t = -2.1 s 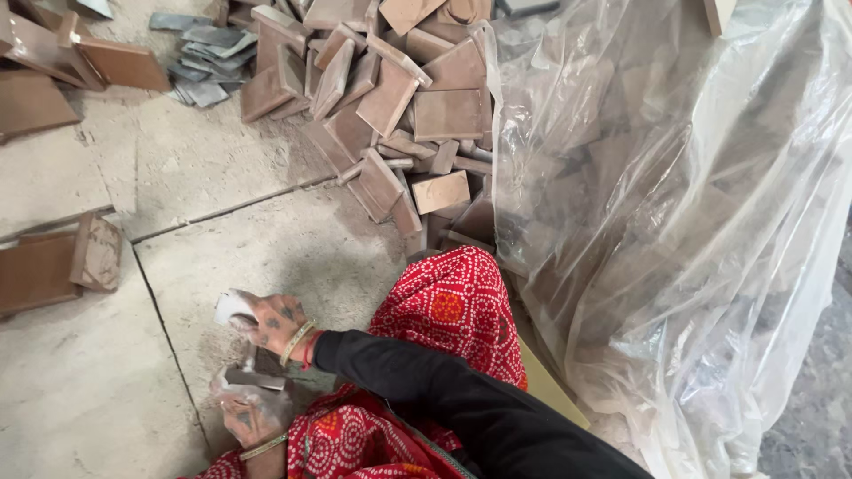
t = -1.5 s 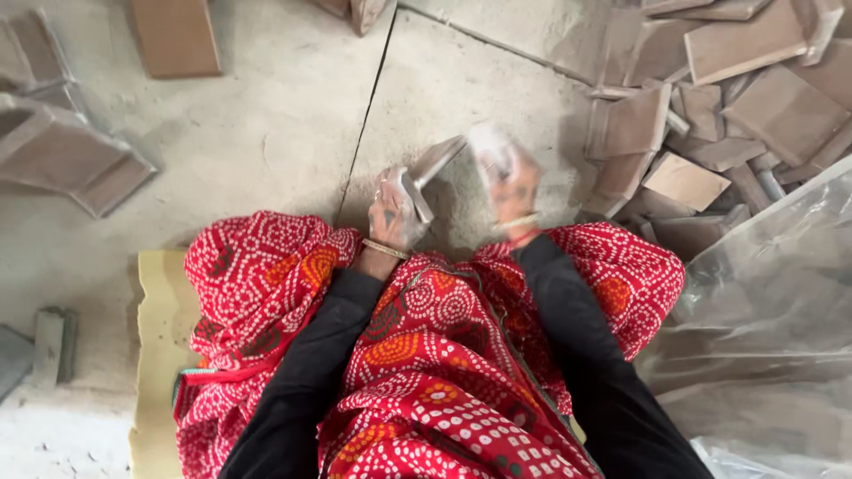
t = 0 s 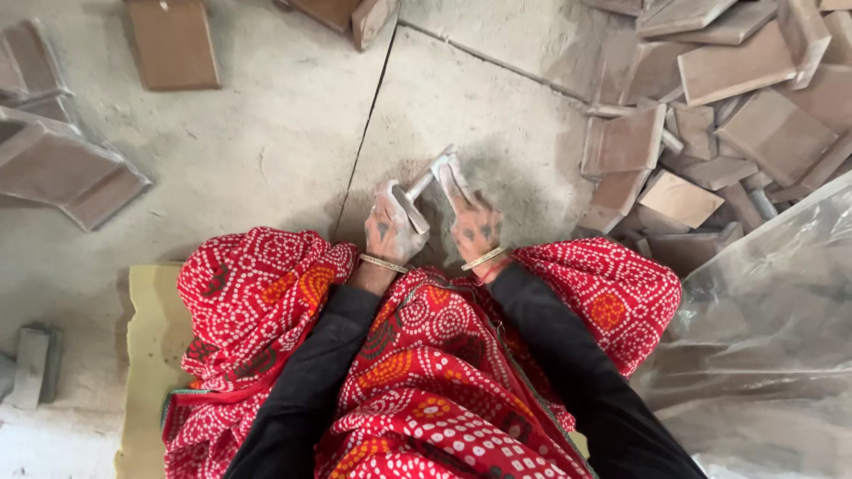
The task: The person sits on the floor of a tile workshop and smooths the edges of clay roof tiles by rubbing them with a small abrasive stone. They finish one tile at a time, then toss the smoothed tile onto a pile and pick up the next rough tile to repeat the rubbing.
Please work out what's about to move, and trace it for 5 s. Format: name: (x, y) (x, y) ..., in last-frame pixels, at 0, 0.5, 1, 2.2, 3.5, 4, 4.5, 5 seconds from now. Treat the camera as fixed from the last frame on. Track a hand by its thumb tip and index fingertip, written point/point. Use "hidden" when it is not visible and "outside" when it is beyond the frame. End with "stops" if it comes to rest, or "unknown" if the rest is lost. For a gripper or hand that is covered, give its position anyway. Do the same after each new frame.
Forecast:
brown flanged clay tile: (421, 186) (429, 191) (422, 189) (422, 175) (418, 180) (416, 177) (394, 153) (396, 160)
small blue-grey abrasive pad: (443, 166) (452, 166) (443, 171) (447, 195) (414, 183) (461, 140) (406, 184) (396, 199)
left hand: (416, 214)/(396, 184) (422, 219)/(408, 185) (422, 217)/(407, 185) (420, 216)/(400, 182) (411, 221)/(388, 193) (410, 215)/(381, 176) (357, 137)/(346, 122) (353, 151)/(359, 146)
right hand: (471, 205)/(459, 164) (475, 200)/(452, 164) (497, 203)/(465, 165) (478, 230)/(450, 191) (452, 205)/(426, 166) (467, 186)/(465, 154) (421, 211)/(414, 179) (413, 233)/(395, 199)

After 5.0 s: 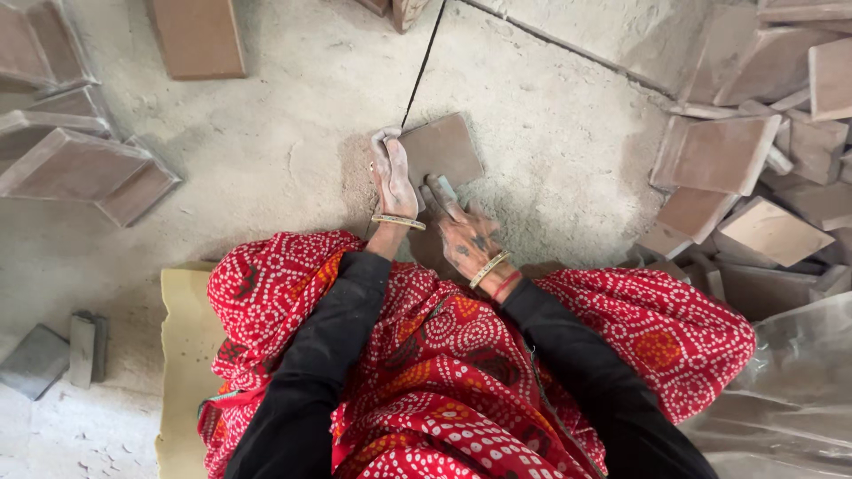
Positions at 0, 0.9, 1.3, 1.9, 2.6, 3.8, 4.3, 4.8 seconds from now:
small blue-grey abrasive pad: (434, 192) (429, 184) (396, 130) (427, 181) (404, 122) (455, 155) (462, 145) (437, 109)
left hand: (389, 142)/(398, 134) (381, 138)/(396, 141) (371, 139)/(375, 130) (380, 142)/(378, 131) (381, 134)/(377, 125) (405, 129)/(401, 131) (405, 127)/(403, 130) (395, 128)/(400, 130)
right hand: (450, 229)/(433, 191) (451, 217)/(432, 187) (416, 176)/(403, 158) (454, 213)/(439, 194) (429, 188)/(413, 161) (472, 202)/(452, 160) (479, 176)/(459, 149) (449, 169)/(438, 141)

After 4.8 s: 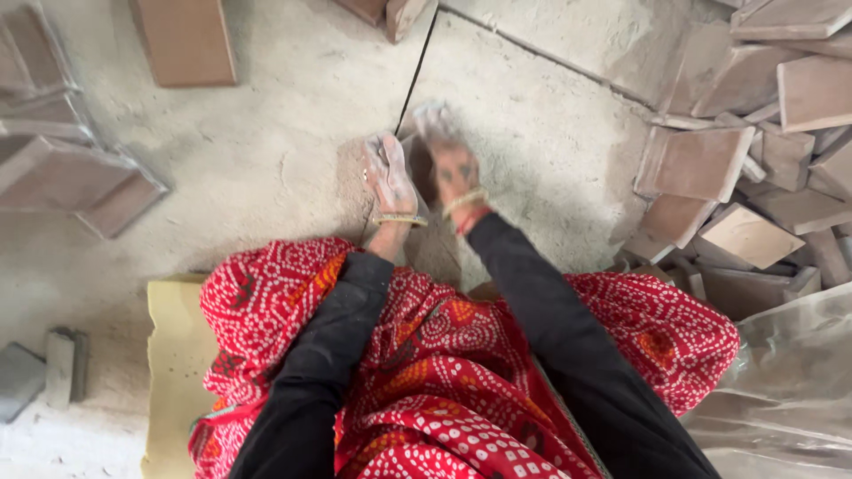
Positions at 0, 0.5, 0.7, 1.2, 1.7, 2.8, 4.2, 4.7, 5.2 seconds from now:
brown flanged clay tile: (418, 160) (433, 155) (423, 157) (438, 156) (435, 154) (424, 165) (431, 160) (445, 158) (436, 159)
small blue-grey abrasive pad: (427, 118) (438, 170) (438, 125) (436, 184) (466, 161) (436, 121) (454, 123) (431, 168) (415, 128)
left hand: (387, 138)/(392, 140) (387, 138)/(394, 145) (388, 139)/(393, 142) (401, 121)/(399, 137) (405, 120)/(399, 130) (395, 134)/(387, 127) (407, 126)/(400, 122) (413, 126)/(408, 127) (406, 130)/(394, 122)
right hand: (440, 177)/(428, 150) (446, 192)/(434, 168) (451, 190)/(438, 158) (453, 231)/(443, 206) (449, 238)/(445, 210) (444, 189)/(430, 158) (458, 180)/(444, 169) (442, 202)/(436, 176) (434, 183)/(418, 152)

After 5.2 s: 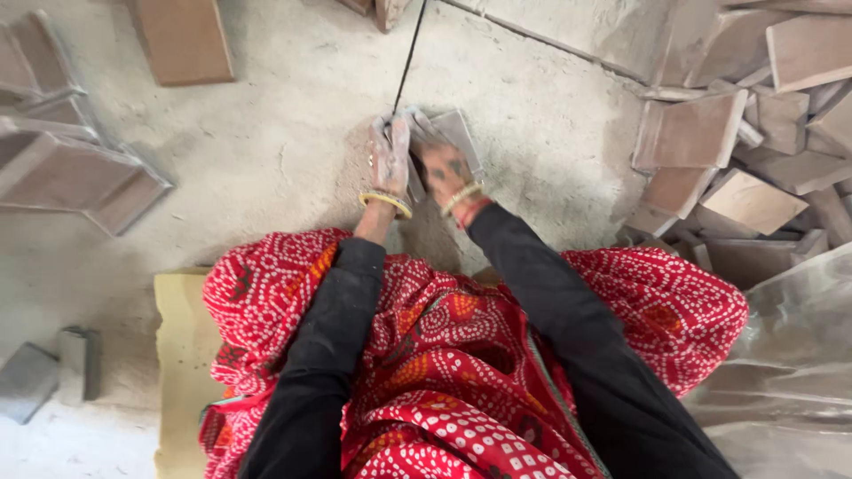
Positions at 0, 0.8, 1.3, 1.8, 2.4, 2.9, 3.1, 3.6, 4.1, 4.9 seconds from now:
brown flanged clay tile: (434, 150) (428, 155) (439, 162) (413, 166) (414, 158) (420, 166) (422, 169) (420, 180) (404, 190) (433, 142)
small blue-grey abrasive pad: (411, 121) (451, 133) (479, 144) (425, 124) (496, 152) (444, 143) (441, 145) (425, 133) (401, 131) (397, 107)
left hand: (402, 123)/(391, 117) (415, 127)/(397, 119) (413, 185)/(404, 154) (420, 169)/(413, 149) (418, 159)/(406, 136) (437, 170)/(434, 135) (436, 175)/(435, 143) (431, 178)/(433, 142) (423, 177)/(418, 167) (390, 128)/(406, 100)
right hand: (433, 175)/(415, 145) (459, 180)/(448, 151) (476, 155)/(476, 140) (449, 175)/(433, 138) (502, 176)/(504, 145) (449, 178)/(443, 149) (443, 176)/(435, 139) (454, 175)/(426, 143) (429, 164)/(400, 134) (393, 167)/(386, 139)

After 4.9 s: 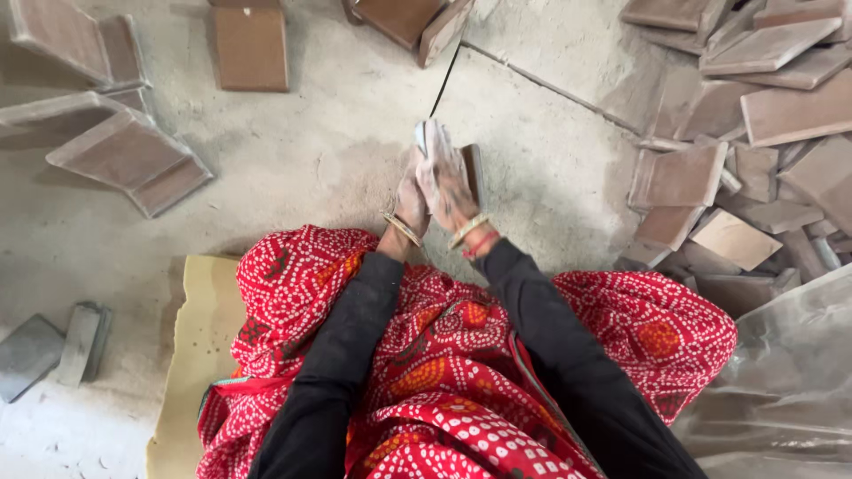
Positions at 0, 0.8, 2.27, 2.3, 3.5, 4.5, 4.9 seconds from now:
brown flanged clay tile: (450, 173) (445, 178) (443, 181) (442, 181) (427, 174) (419, 169) (436, 172)
small blue-grey abrasive pad: (423, 137) (410, 136) (460, 198) (457, 189) (413, 205) (456, 173) (431, 217)
left hand: (414, 156)/(428, 135) (396, 159)/(427, 144) (422, 158)/(423, 157) (423, 158)/(423, 157) (383, 155)/(413, 149) (366, 160)/(406, 144) (385, 155)/(411, 144)
right hand: (415, 189)/(409, 165) (407, 181)/(415, 136) (471, 224)/(462, 195) (471, 221)/(461, 190) (440, 227)/(435, 197) (467, 208)/(468, 167) (453, 252)/(449, 206)

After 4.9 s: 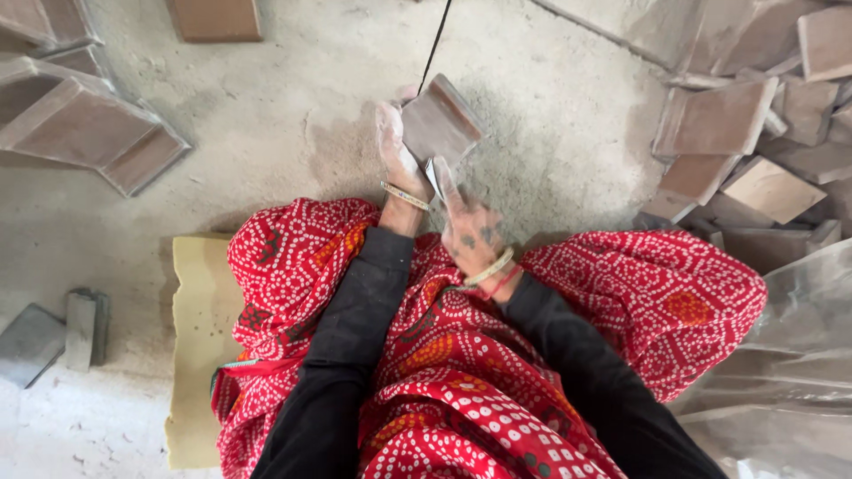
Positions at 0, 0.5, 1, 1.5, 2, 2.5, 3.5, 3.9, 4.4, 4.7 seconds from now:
brown flanged clay tile: (438, 124) (440, 130) (437, 128) (442, 128) (453, 125) (458, 137) (447, 134) (457, 141) (453, 142) (443, 136)
small blue-grey abrasive pad: (434, 174) (460, 147) (433, 179) (438, 153) (459, 155) (490, 162) (468, 169) (467, 175) (401, 162) (410, 182)
left hand: (380, 107)/(409, 92) (387, 105)/(415, 91) (386, 111)/(418, 96) (378, 107)/(416, 104) (388, 92)/(431, 103) (463, 173)/(455, 128) (453, 147)/(436, 95) (449, 145)/(444, 99) (392, 133)/(423, 108) (378, 138)/(419, 107)
right hand: (459, 211)/(453, 162) (467, 202)/(463, 157) (462, 206)/(458, 163) (452, 210)/(441, 163) (458, 180)/(460, 135) (497, 180)/(495, 142) (483, 178)/(478, 147) (478, 199)/(475, 160) (417, 185)/(423, 132) (424, 211)/(424, 149)

